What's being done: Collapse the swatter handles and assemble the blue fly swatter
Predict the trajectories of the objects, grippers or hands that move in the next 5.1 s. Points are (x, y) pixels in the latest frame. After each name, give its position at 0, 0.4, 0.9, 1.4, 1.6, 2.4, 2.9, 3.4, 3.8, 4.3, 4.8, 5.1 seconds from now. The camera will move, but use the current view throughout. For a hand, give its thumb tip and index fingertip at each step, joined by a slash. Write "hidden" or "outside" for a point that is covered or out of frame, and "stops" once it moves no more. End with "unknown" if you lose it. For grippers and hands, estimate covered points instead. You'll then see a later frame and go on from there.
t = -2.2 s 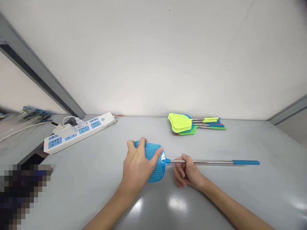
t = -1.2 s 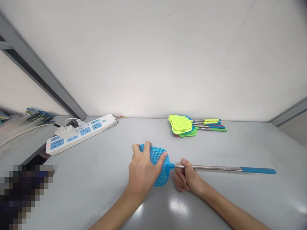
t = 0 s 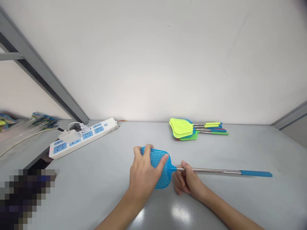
blue fly swatter with telescopic metal handle: (201, 170) (190, 162) (177, 153) (176, 153) (176, 154) (177, 157) (180, 159) (180, 163) (181, 165) (183, 159) (174, 155) (175, 155)
left hand: (163, 154)/(154, 149) (156, 149)/(146, 144) (145, 142)/(135, 136) (162, 155)/(160, 143) (169, 163)/(172, 152) (161, 161)/(160, 167) (166, 163)/(162, 172) (164, 164)/(166, 175) (166, 163)/(165, 175) (171, 163)/(169, 165) (166, 160)/(165, 162) (163, 158)/(161, 161)
right hand: (181, 160)/(185, 184) (188, 152)/(192, 169) (196, 145)/(198, 157) (196, 145)/(197, 157) (196, 145)/(195, 157) (198, 143)/(197, 152) (205, 142)/(208, 154) (205, 148)/(208, 161) (208, 149)/(210, 164) (208, 145)/(209, 156) (210, 141)/(213, 147) (213, 140)/(217, 148)

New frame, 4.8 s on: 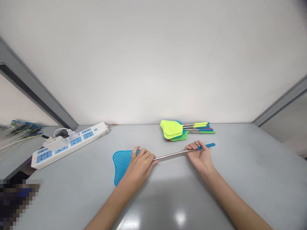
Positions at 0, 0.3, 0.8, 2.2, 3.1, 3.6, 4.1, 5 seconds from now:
blue fly swatter with telescopic metal handle: (164, 157) (165, 156) (167, 158) (164, 165) (164, 164) (165, 164) (163, 163) (159, 162)
left hand: (156, 161)/(155, 163) (153, 159)/(151, 163) (155, 163)/(152, 172) (155, 167)/(152, 177) (162, 167)/(154, 176) (161, 165)/(156, 176) (157, 164)/(153, 173) (156, 163)/(153, 172)
right hand: (198, 140)/(200, 146) (200, 139)/(203, 146) (205, 138)/(210, 147) (197, 146)/(201, 156) (209, 139)/(204, 143) (212, 142)/(210, 152) (208, 144)/(206, 154) (201, 147)/(200, 154)

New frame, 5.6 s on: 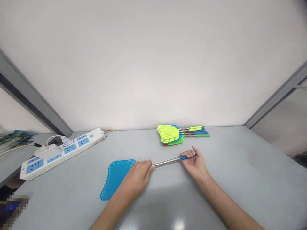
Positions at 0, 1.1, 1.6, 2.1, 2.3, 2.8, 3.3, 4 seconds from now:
blue fly swatter with telescopic metal handle: (155, 165) (160, 163) (162, 166) (162, 168) (162, 168) (164, 168) (158, 167) (158, 168)
left hand: (154, 166)/(150, 175) (157, 164)/(154, 172) (159, 167)/(157, 175) (161, 168)/(158, 177) (160, 169)/(157, 177) (163, 168)/(160, 178) (159, 167)/(155, 177) (158, 170)/(153, 178)
right hand: (192, 147)/(195, 155) (192, 148)/(197, 157) (195, 150)/(200, 160) (192, 152)/(197, 164) (192, 153)/(196, 165) (193, 149)/(198, 162) (190, 149)/(195, 158) (192, 148)/(198, 158)

